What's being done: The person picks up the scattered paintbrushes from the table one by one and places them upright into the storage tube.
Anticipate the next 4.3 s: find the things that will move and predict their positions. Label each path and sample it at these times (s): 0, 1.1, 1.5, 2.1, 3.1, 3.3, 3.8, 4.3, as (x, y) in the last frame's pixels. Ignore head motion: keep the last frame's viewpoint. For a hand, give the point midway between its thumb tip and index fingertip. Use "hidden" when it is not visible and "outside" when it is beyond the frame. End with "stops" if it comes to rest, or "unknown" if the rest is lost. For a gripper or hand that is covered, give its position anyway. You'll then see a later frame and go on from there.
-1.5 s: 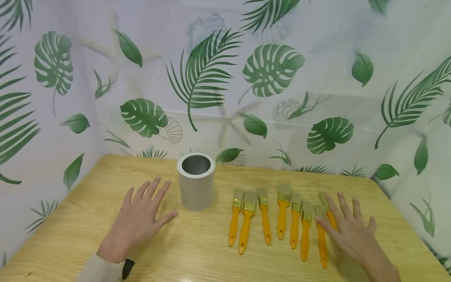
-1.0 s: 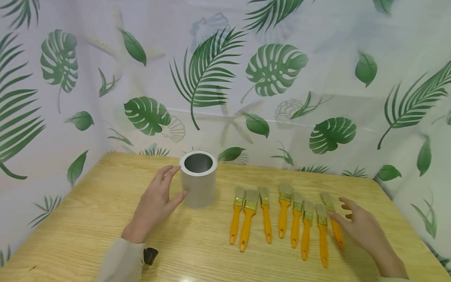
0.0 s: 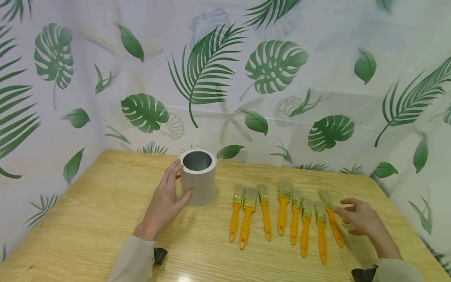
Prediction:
yellow-handled paintbrush: (331, 216) (331, 216) (330, 216) (330, 216) (332, 196) (327, 193) (312, 181) (297, 174)
right hand: (334, 198) (331, 203) (328, 206) (331, 208) (330, 188) (326, 185) (312, 175) (300, 169)

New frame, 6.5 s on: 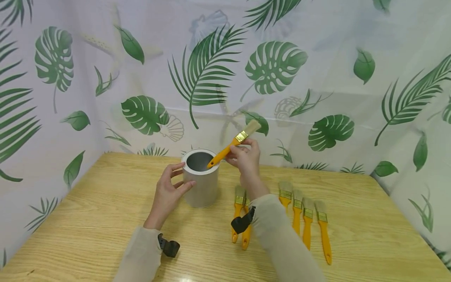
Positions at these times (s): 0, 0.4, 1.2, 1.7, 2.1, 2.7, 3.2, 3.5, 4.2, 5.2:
yellow-handled paintbrush: (234, 143) (217, 147) (209, 161) stops
yellow-handled paintbrush: (323, 229) (323, 229) (323, 229) (323, 229) (323, 229) (323, 229) (323, 229) (323, 229) (325, 228) (321, 217)
right hand: (240, 143) (228, 146) (262, 159) (286, 166) (302, 177) (324, 193) (325, 204) (323, 209) (323, 210) (323, 201)

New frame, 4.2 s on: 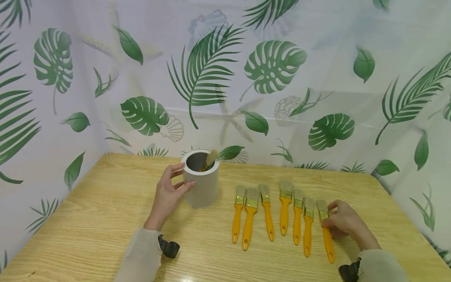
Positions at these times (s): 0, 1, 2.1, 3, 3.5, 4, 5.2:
yellow-handled paintbrush: (326, 228) (322, 217) (306, 193) (287, 178) (272, 170) (257, 164) (230, 148)
right hand: (324, 210) (324, 201) (312, 179) (297, 168) (283, 162) (268, 157) (243, 146)

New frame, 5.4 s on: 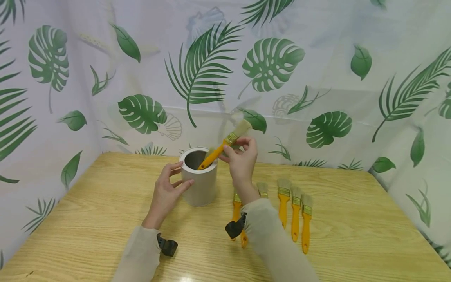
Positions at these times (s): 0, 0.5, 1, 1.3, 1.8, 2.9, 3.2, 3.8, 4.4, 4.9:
yellow-handled paintbrush: (224, 145) (193, 158) stops
right hand: (236, 144) (229, 149) (253, 156) (265, 160) (286, 165) (311, 185) (313, 191) (312, 202) (308, 208) (308, 205)

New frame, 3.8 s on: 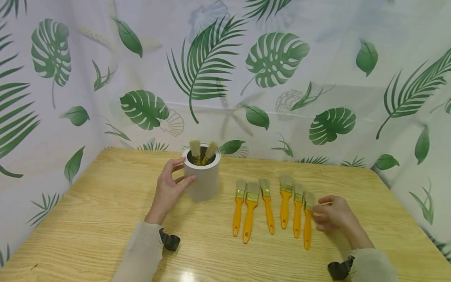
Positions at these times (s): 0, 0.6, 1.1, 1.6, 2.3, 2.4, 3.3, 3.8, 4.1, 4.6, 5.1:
yellow-handled paintbrush: (308, 219) (310, 219) (312, 217) (314, 208) (308, 194) (307, 193) (291, 178) (276, 171) (268, 167) (261, 160) (251, 148)
right hand: (314, 199) (310, 205) (310, 202) (315, 194) (310, 183) (309, 181) (297, 168) (285, 162) (278, 160) (272, 152) (262, 144)

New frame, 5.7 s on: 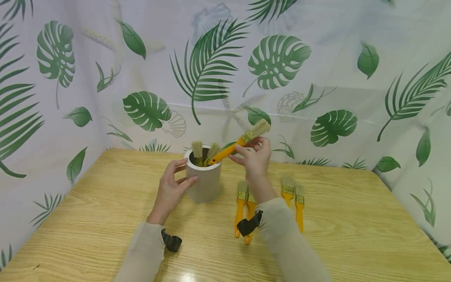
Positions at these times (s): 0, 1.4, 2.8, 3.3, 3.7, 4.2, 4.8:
yellow-handled paintbrush: (240, 143) (192, 157) stops
yellow-handled paintbrush: (300, 211) (300, 211) (300, 211) (300, 211) (304, 211) (306, 210) (305, 202)
right hand: (248, 141) (278, 162) (308, 190) (303, 196) (301, 199) (303, 199) (305, 192)

